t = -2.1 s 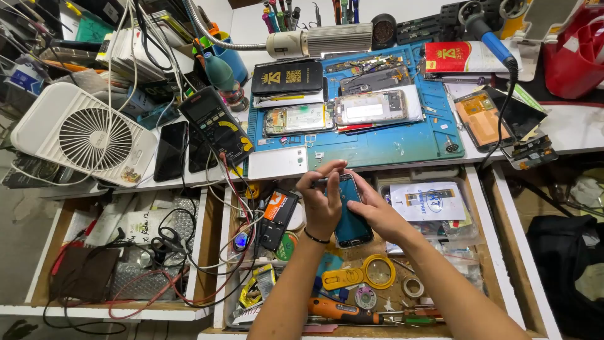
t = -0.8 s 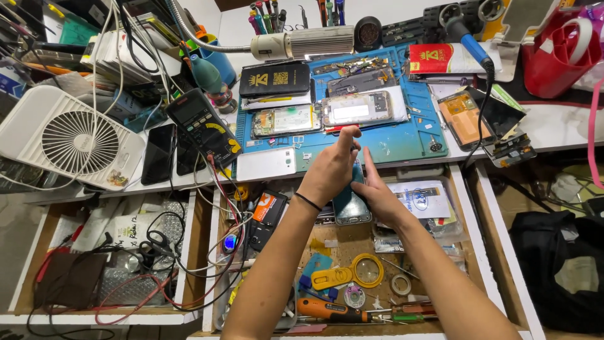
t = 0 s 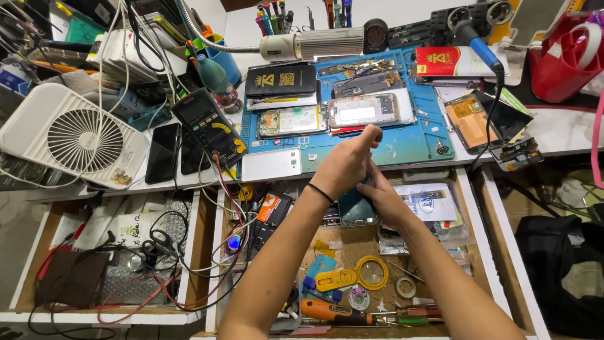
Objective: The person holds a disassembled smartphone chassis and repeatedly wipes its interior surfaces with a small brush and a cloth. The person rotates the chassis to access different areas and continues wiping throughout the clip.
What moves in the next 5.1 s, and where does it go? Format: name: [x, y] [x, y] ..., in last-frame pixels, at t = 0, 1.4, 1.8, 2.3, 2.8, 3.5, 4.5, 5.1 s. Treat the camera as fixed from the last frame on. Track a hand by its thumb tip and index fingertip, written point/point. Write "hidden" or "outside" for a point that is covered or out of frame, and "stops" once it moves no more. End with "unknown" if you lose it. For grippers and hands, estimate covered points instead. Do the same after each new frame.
small black precision screwdriver: [369, 151] hidden [364, 146] [335, 143] [367, 159] [369, 165] stops
left hand: [371, 155]/[379, 141] [370, 157]/[381, 136] [367, 154]/[371, 136] [342, 151]/[339, 123] [365, 163]/[359, 163] [359, 162]/[360, 163] stops
right hand: [355, 183]/[364, 149] [356, 186]/[362, 152] [354, 186]/[363, 153] [360, 185]/[369, 151] [352, 191]/[358, 158] [353, 187]/[354, 159] [355, 186]/[355, 161] [354, 190]/[356, 165]

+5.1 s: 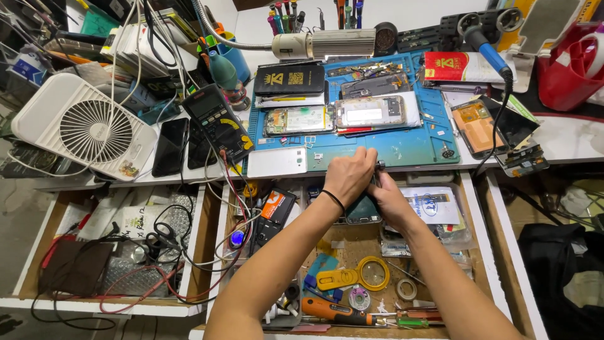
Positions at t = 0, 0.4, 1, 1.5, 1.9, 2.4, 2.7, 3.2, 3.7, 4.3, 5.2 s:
blue smartphone chassis: [362, 199] [362, 197] [361, 196] [359, 192] [360, 192] [361, 191] [366, 180] [374, 167] [367, 167] [357, 168] [348, 212]
small black precision screwdriver: [377, 167] [374, 164] [373, 162] [342, 141] [312, 153] [310, 150] [315, 182] [335, 198] [323, 193] [312, 190] [309, 189]
left hand: [364, 163]/[366, 164] [361, 161]/[362, 163] [364, 161]/[362, 162] [344, 141]/[344, 140] [310, 160]/[308, 160] [304, 156]/[306, 160] [324, 178]/[332, 182] [351, 194]/[354, 205] [337, 187]/[340, 204] [326, 183]/[328, 204] [320, 183]/[325, 183]
right hand: [358, 191]/[361, 166] [357, 188]/[358, 166] [358, 185]/[361, 162] [367, 183]/[374, 154] [365, 184]/[374, 152] [366, 183]/[375, 151] [374, 175]/[391, 147] [395, 165]/[408, 144] [413, 166]/[385, 151] [418, 164]/[368, 158] [349, 197]/[336, 185]

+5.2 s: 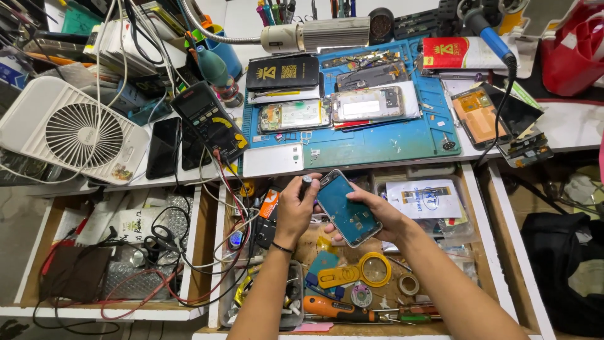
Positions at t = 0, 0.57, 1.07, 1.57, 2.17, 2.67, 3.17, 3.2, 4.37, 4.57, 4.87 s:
blue smartphone chassis: [346, 208] [351, 185] stops
small black precision screwdriver: [305, 186] [296, 162] [333, 144] [355, 142] [352, 138] hidden hidden hidden [331, 135] [314, 131] [348, 149]
left hand: [316, 179]/[321, 179] [304, 160]/[283, 138] [340, 143]/[332, 136] [355, 146]/[369, 131] [355, 142]/[361, 128] [355, 133]/[349, 123] [363, 122]/[341, 117] [361, 126]/[345, 119] [344, 136]/[332, 126] [325, 134]/[316, 114] [347, 152]/[344, 150]
right hand: [346, 192]/[333, 179] [356, 179]/[349, 170] [356, 177]/[349, 168] [356, 175]/[353, 168] [357, 180]/[342, 166] [357, 175]/[343, 161] [360, 175]/[346, 161] [359, 176]/[345, 161] [359, 179]/[347, 159] stops

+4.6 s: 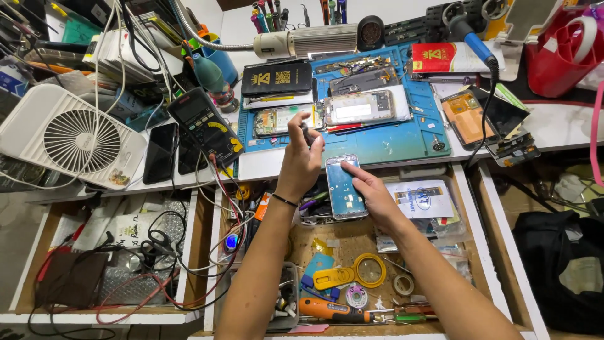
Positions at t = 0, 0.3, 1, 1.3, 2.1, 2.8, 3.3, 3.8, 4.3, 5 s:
small black precision screwdriver: [308, 136] [342, 153] [347, 155] [346, 149] [305, 159] [304, 156] [304, 124] [317, 131] [318, 135] [323, 139]
left hand: [319, 138]/[310, 119] [342, 156]/[339, 154] [341, 154]/[338, 153] [339, 148]/[338, 148] [293, 159]/[295, 162] [298, 158]/[296, 156] [320, 128]/[310, 118] [329, 131]/[325, 123] [329, 135]/[325, 124] [333, 139]/[328, 129]

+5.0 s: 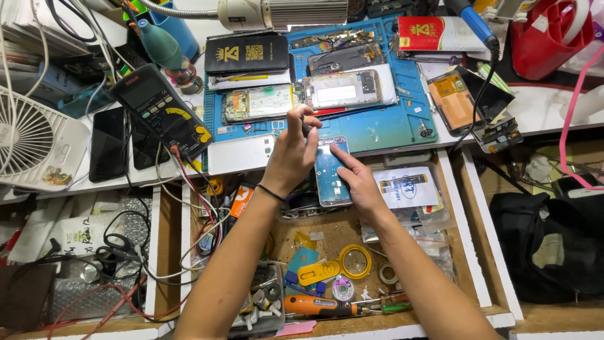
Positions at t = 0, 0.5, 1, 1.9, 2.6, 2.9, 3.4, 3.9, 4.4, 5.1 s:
small black precision screwdriver: [306, 127] [299, 129] [297, 132] [303, 132] [280, 181] [279, 141] [299, 133] stops
left hand: [316, 128]/[311, 116] [306, 126]/[300, 114] [307, 132]/[300, 119] [313, 133]/[305, 118] [295, 175]/[266, 163] [293, 138]/[272, 127] [309, 133]/[297, 119] stops

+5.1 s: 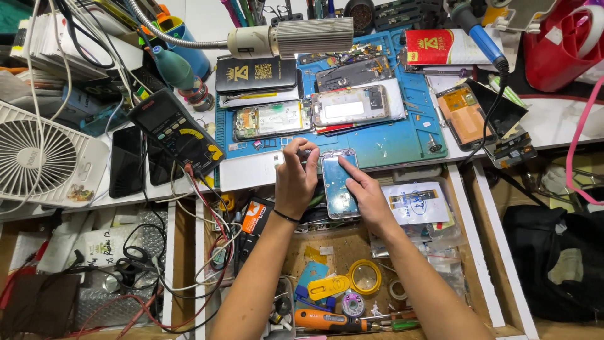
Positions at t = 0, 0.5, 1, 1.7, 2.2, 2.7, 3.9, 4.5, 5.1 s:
small black precision screwdriver: [306, 154] [320, 139] [319, 137] [319, 135] [319, 141] [316, 156] [335, 144] [315, 140] hidden
left hand: [316, 152]/[305, 142] [324, 143]/[323, 134] [333, 131]/[316, 131] [331, 129]/[319, 127] [327, 143]/[327, 129] [326, 153]/[312, 137] [336, 138]/[338, 127] [326, 137]/[317, 130] [342, 136]/[336, 125]
right hand: [349, 181]/[340, 157] [347, 184]/[337, 160] [344, 186]/[331, 165] [344, 186]/[331, 166] [344, 187]/[332, 164] [350, 174]/[331, 175] [339, 177]/[340, 185] stops

